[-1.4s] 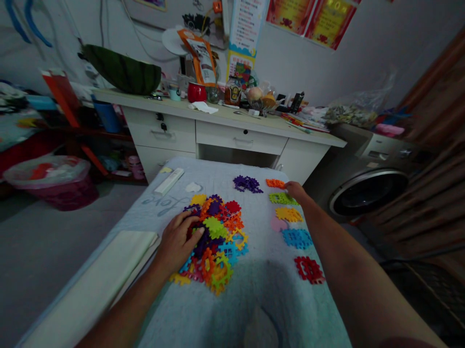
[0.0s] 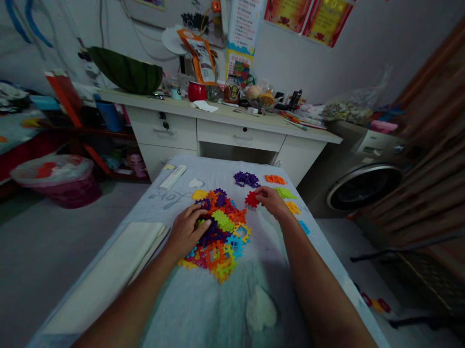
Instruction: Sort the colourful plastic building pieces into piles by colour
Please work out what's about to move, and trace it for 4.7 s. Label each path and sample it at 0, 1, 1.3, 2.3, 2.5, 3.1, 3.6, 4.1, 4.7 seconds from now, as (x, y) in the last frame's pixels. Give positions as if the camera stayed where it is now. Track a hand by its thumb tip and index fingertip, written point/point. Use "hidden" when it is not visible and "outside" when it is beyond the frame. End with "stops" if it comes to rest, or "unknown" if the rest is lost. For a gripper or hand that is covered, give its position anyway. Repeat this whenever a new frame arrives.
red gear piece: (252, 200) (302, 257) (308, 259) stops
green square frame piece: (225, 264) (225, 264) (225, 264) (236, 244) (236, 243) (239, 243) (255, 233) (297, 192) (290, 193)
left hand: (208, 220)/(208, 214) (206, 221)/(204, 215) (206, 222)/(204, 216) (219, 262)/(222, 226) (221, 253)/(220, 225) (220, 244)/(216, 222) (205, 224)/(209, 218) stops
right hand: (256, 198)/(255, 196) (300, 243)/(296, 238) (259, 258)/(256, 245) (242, 242)/(236, 232) (243, 240)/(238, 232) (249, 248)/(245, 231) (255, 242)/(254, 223) (296, 197)/(296, 190) (297, 198)/(293, 192)

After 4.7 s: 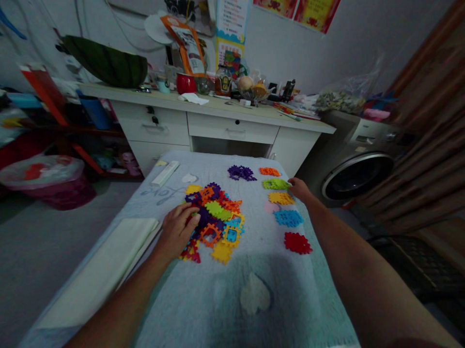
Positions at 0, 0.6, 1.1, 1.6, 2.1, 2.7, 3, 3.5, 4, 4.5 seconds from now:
green gear piece: (214, 209) (214, 209) (212, 207) (209, 211) (261, 182) hidden hidden hidden hidden hidden
right hand: (291, 189)/(287, 183) (233, 213)/(232, 208) (211, 213)/(212, 205) (207, 220)/(208, 203) (266, 186)/(258, 174) (263, 184)/(257, 176) (253, 181)/(251, 174) (247, 179)/(246, 170) (243, 177)/(241, 169) (239, 181)/(236, 175)

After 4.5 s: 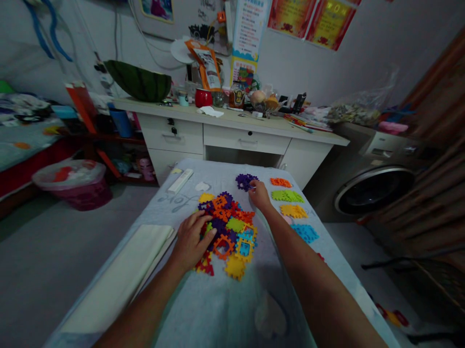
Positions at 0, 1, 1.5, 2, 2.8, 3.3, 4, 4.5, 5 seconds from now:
purple solid gear piece: hidden (231, 207) (255, 217) (266, 227) (251, 184) (250, 184) (250, 184) hidden hidden
purple ring gear piece: (225, 197) (225, 197) (225, 197) (225, 197) (225, 197) (225, 197) (225, 197) (247, 182) (246, 181)
right hand: (251, 192)/(249, 185) (230, 214)/(229, 201) (257, 224)/(259, 211) (266, 234)/(267, 222) (254, 184)/(253, 186) (257, 194)/(254, 189) (235, 201)/(228, 199) (253, 189)/(247, 178) (250, 186)/(246, 182)

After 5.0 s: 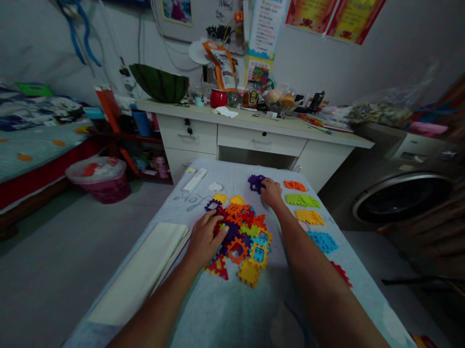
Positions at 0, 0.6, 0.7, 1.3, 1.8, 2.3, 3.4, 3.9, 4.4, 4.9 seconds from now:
yellow gear piece: (219, 198) (218, 199) (218, 199) (265, 202) (267, 211) (305, 216) (306, 218) (306, 218) hidden hidden
yellow toothed piece: (238, 200) (238, 200) (238, 200) (238, 200) (238, 200) (238, 200) (238, 200) (236, 199) (273, 204) (282, 220)
right hand: (263, 188)/(259, 184) (222, 201)/(216, 194) (221, 202)/(216, 193) (271, 203)/(266, 200) (268, 217)/(265, 206) (304, 222)/(301, 209) (251, 217)/(246, 214) (239, 203)/(236, 192) (276, 200)/(272, 198) (281, 227)/(279, 214)

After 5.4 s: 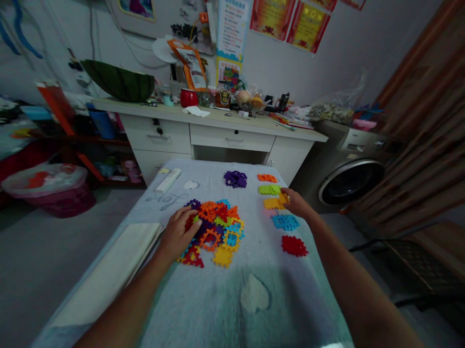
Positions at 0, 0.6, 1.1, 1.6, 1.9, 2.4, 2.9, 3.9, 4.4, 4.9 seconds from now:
orange toothed piece: hidden hidden (234, 216) (234, 216) (235, 216) (240, 214) (241, 216) (262, 174) (258, 175) (262, 176)
yellow square frame piece: (232, 239) (232, 239) (232, 239) (239, 232) (235, 250) stops
right hand: (285, 204)/(279, 191) (288, 204)/(282, 193) (234, 223)/(231, 211) (233, 222)/(232, 216) (239, 213)/(237, 216) (250, 210)/(248, 203) (248, 220)/(243, 209) (265, 177)/(264, 174) (263, 178)/(261, 174) (252, 185)/(248, 183)

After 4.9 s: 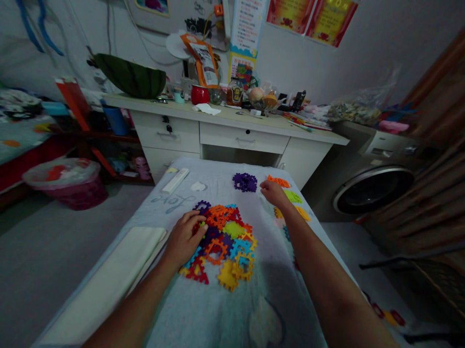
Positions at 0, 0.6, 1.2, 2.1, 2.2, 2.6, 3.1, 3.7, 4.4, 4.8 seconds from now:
orange square piece: (219, 214) (218, 214) (222, 217) (241, 206) (241, 206) (242, 205) (278, 180) stops
right hand: (263, 191)/(259, 187) (225, 220)/(218, 213) (226, 226)/(222, 211) (244, 211)/(243, 197) (245, 212)/(243, 198) (244, 210)/(242, 204) (281, 182)/(281, 180) (281, 179)/(279, 177) (241, 217)/(238, 211) (240, 212)/(234, 207)

